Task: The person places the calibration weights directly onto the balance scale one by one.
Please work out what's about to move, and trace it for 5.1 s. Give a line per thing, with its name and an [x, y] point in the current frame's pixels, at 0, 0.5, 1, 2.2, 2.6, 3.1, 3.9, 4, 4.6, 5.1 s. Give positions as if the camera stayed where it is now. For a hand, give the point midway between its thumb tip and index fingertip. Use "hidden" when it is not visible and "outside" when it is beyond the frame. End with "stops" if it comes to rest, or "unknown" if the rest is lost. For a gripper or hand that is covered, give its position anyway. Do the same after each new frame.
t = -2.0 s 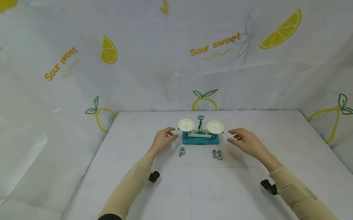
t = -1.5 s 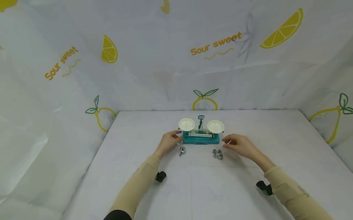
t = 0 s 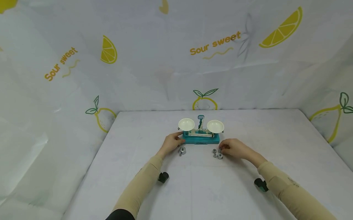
medium steel calibration weight: [220, 150] [223, 141] [222, 131] [213, 124] stops
right hand: [225, 151] [228, 142] [227, 131] [217, 125] [217, 124] [221, 127] [225, 146] [225, 148] [225, 157] [224, 158]

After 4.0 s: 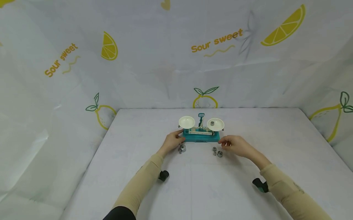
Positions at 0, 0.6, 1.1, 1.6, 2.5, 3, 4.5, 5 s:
large steel calibration weight: [220, 154] [220, 154] [219, 154] [220, 147] [220, 123] [217, 122] stops
right hand: [225, 146] [225, 155] [224, 156] [225, 149] [226, 124] [222, 122] [220, 141] [219, 147]

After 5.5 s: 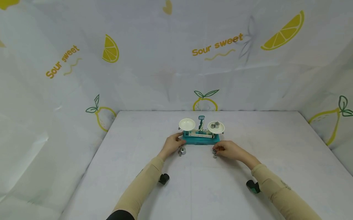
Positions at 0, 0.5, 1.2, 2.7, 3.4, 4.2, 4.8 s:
medium steel calibration weight: [215, 152] [214, 151] [214, 136] [214, 129] stops
right hand: [219, 152] [219, 152] [219, 138] [219, 130] [221, 129] [219, 149] [219, 157]

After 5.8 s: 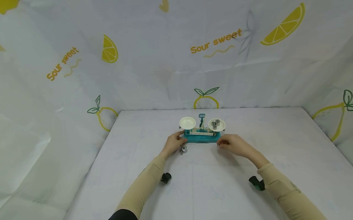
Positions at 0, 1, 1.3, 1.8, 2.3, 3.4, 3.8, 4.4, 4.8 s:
small steel calibration weight: [218, 144] [218, 125] stops
left hand: [190, 135] [190, 135] [190, 135] [190, 135] [190, 135] [190, 135] [190, 135] [188, 142] [189, 148]
right hand: [223, 146] [223, 128] [223, 128] [228, 125] [232, 132] [224, 136] stops

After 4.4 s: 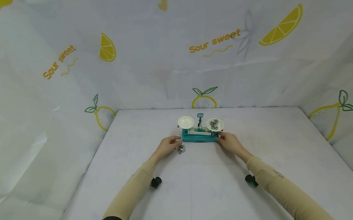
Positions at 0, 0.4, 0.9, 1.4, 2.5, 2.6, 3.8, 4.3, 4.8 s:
largest steel calibration weight: [182, 149] [182, 148] [183, 148] [182, 144] [186, 119] stops
left hand: [186, 141] [187, 148] [187, 150] [187, 145] [190, 120] [190, 120] [184, 143] [184, 152] [185, 153]

